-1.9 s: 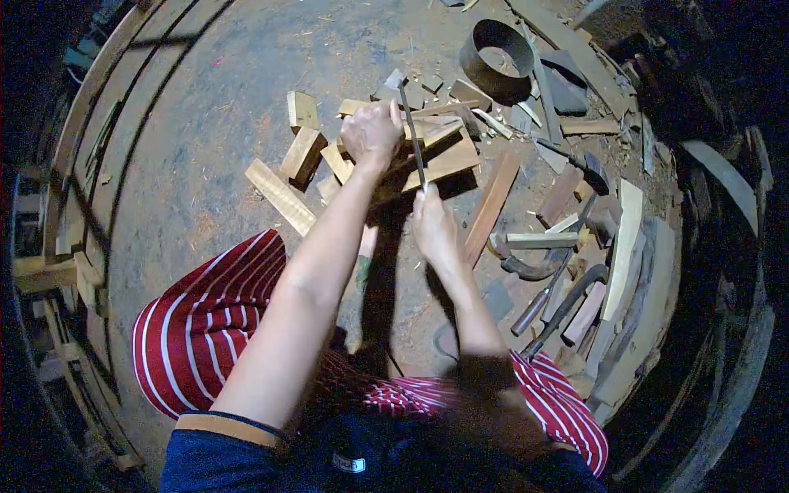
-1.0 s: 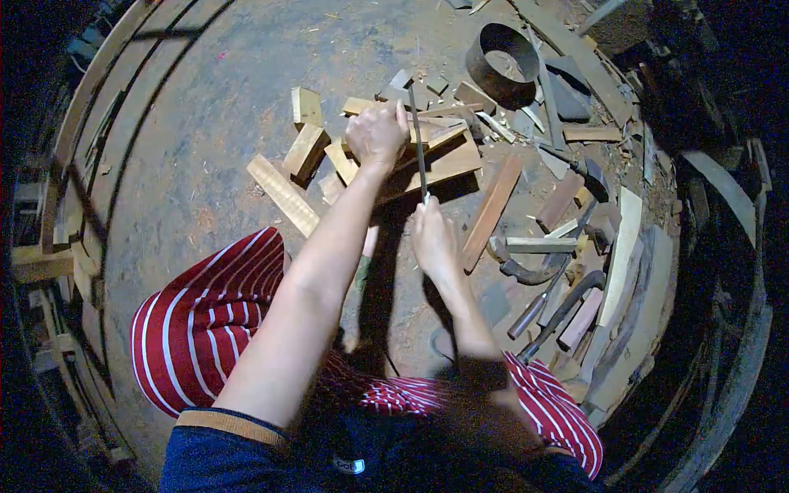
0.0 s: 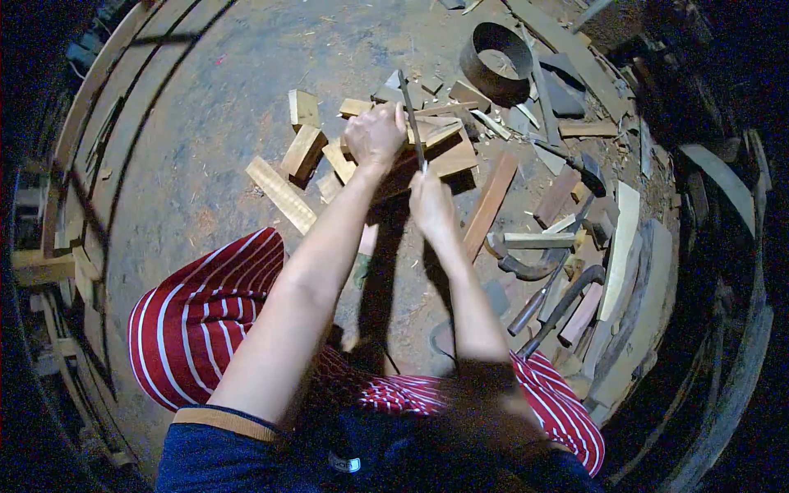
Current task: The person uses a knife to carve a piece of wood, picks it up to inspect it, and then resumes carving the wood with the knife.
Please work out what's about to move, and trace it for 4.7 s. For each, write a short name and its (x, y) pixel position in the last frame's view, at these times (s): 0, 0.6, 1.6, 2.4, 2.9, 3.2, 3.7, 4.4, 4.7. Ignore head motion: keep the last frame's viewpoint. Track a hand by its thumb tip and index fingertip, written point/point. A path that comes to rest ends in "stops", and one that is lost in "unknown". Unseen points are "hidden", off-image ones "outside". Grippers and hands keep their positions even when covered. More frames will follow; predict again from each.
narrow saw-like knife with white handle: (415, 133) (411, 116) (444, 141) (496, 152) (468, 150) (470, 151) (470, 148) (469, 149) (442, 154)
short pale wooden block: (407, 133) (405, 131) (406, 136) (391, 165) (390, 192) (392, 189) (398, 202) (400, 145) (397, 145)
left hand: (396, 108)/(382, 121) (394, 107)/(386, 120) (394, 112)/(385, 122) (390, 181)/(395, 152) (388, 145)/(414, 157) (385, 151)/(405, 157) (401, 159)/(424, 165) (399, 161)/(403, 134) (402, 149)/(394, 134)
right hand: (419, 176)/(423, 177) (413, 150)/(416, 159) (457, 214)/(452, 218) (487, 193)/(477, 206) (460, 195)/(456, 207) (464, 198)/(459, 207) (457, 197)/(457, 202) (463, 195)/(453, 206) (442, 204)/(441, 209)

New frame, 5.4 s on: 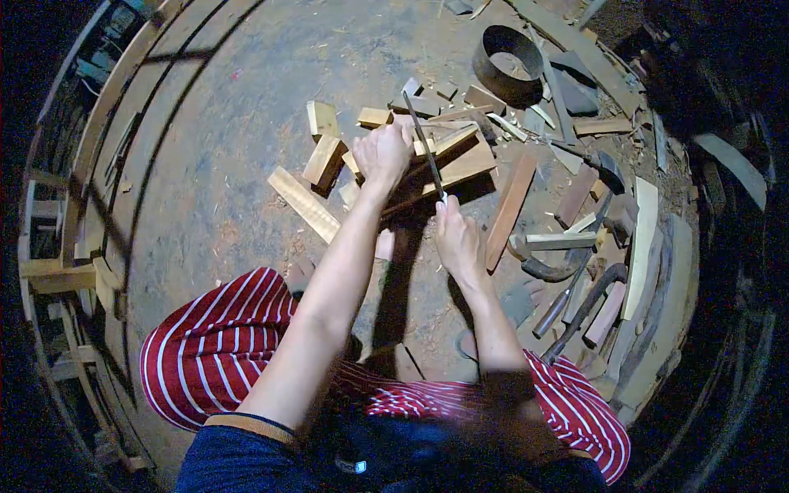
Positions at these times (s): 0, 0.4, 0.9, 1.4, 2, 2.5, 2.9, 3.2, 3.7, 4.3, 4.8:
narrow saw-like knife with white handle: (429, 154) (429, 155) (420, 160) (426, 150) (429, 160) (428, 155) (428, 154) (416, 119) (415, 120) (424, 144) (427, 154)
right hand: (441, 205)/(446, 209) (445, 204)/(451, 209) (431, 207)/(438, 210) (438, 200)/(446, 202) (439, 212)/(445, 214) (439, 203)/(446, 207) (437, 202)/(445, 204) (424, 159)/(431, 165) (426, 165)/(434, 168) (433, 194)/(440, 197) (435, 206)/(444, 208)

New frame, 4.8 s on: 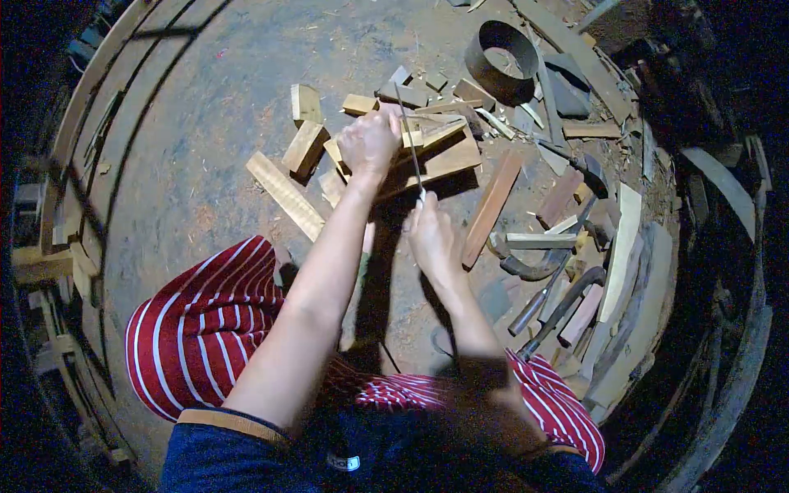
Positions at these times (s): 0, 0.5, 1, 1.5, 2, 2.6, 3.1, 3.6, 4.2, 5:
narrow saw-like knife with white handle: (413, 148) (414, 151) (414, 150) (414, 150) (412, 143) (404, 112) (404, 112) (409, 122) (416, 149) (409, 121)
right hand: (418, 203)/(427, 204) (420, 205)/(427, 209) (418, 206)/(425, 207) (420, 209)/(428, 209) (419, 193)/(426, 194) (414, 162)/(421, 167) (415, 162)/(424, 166) (418, 167)/(425, 169) (420, 204)/(427, 205) (416, 166)/(425, 169)

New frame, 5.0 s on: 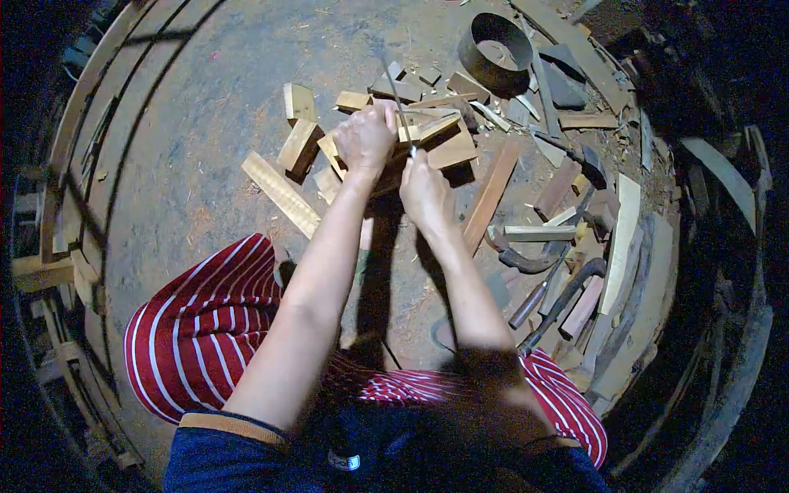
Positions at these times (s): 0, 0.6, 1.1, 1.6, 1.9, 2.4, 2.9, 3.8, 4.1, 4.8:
narrow saw-like knife with white handle: (402, 116) (410, 142) (411, 147) (410, 144) (406, 127) (408, 132) (411, 143) (411, 142) (408, 128) (414, 132)
right hand: (411, 161)/(420, 164) (417, 200)/(424, 201) (419, 205)/(425, 205) (417, 199)/(424, 198) (412, 177)/(420, 179) (414, 185)/(421, 188) (415, 196)/(423, 196) (413, 192)/(419, 194) (405, 183)/(414, 186) (425, 181)/(433, 184)

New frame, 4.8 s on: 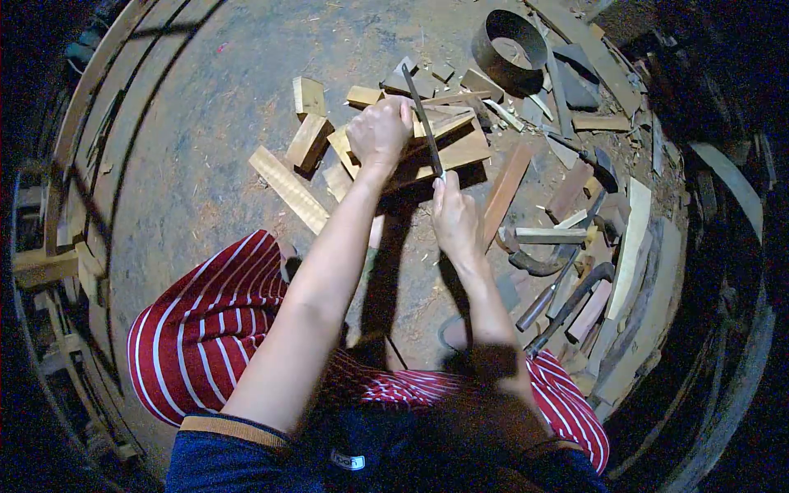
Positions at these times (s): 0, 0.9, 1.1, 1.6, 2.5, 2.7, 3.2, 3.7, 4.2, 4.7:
narrow saw-like knife with white handle: (428, 131) (436, 133) (428, 136) (425, 136) (417, 112) (418, 113) (418, 115) (422, 125) (426, 141) (427, 141)
right hand: (438, 182)/(446, 184) (441, 188)/(446, 191) (435, 190)/(441, 191) (433, 191)/(439, 193) (425, 160)/(435, 165) (426, 165)/(434, 167) (429, 167)/(436, 166) (429, 179)/(437, 184) (430, 191)/(438, 192) (432, 197)/(441, 198)

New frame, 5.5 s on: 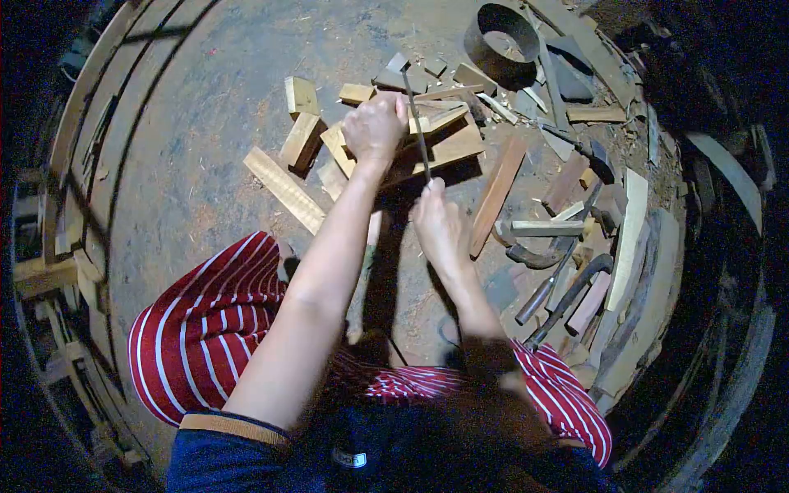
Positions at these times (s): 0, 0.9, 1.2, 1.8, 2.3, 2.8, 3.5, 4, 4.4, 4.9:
narrow saw-like knife with white handle: (419, 133) (421, 136) (414, 106) (422, 138) (421, 132) (419, 120) (419, 121) (424, 137) stops
right hand: (427, 191)/(435, 191) (427, 195)/(435, 196) (425, 161)/(433, 161) (428, 191)/(435, 193) (427, 187)/(436, 189) (428, 170)/(434, 172) (426, 176)/(433, 179) (429, 193)/(437, 194) (428, 187)/(435, 186) (426, 190)/(435, 187)

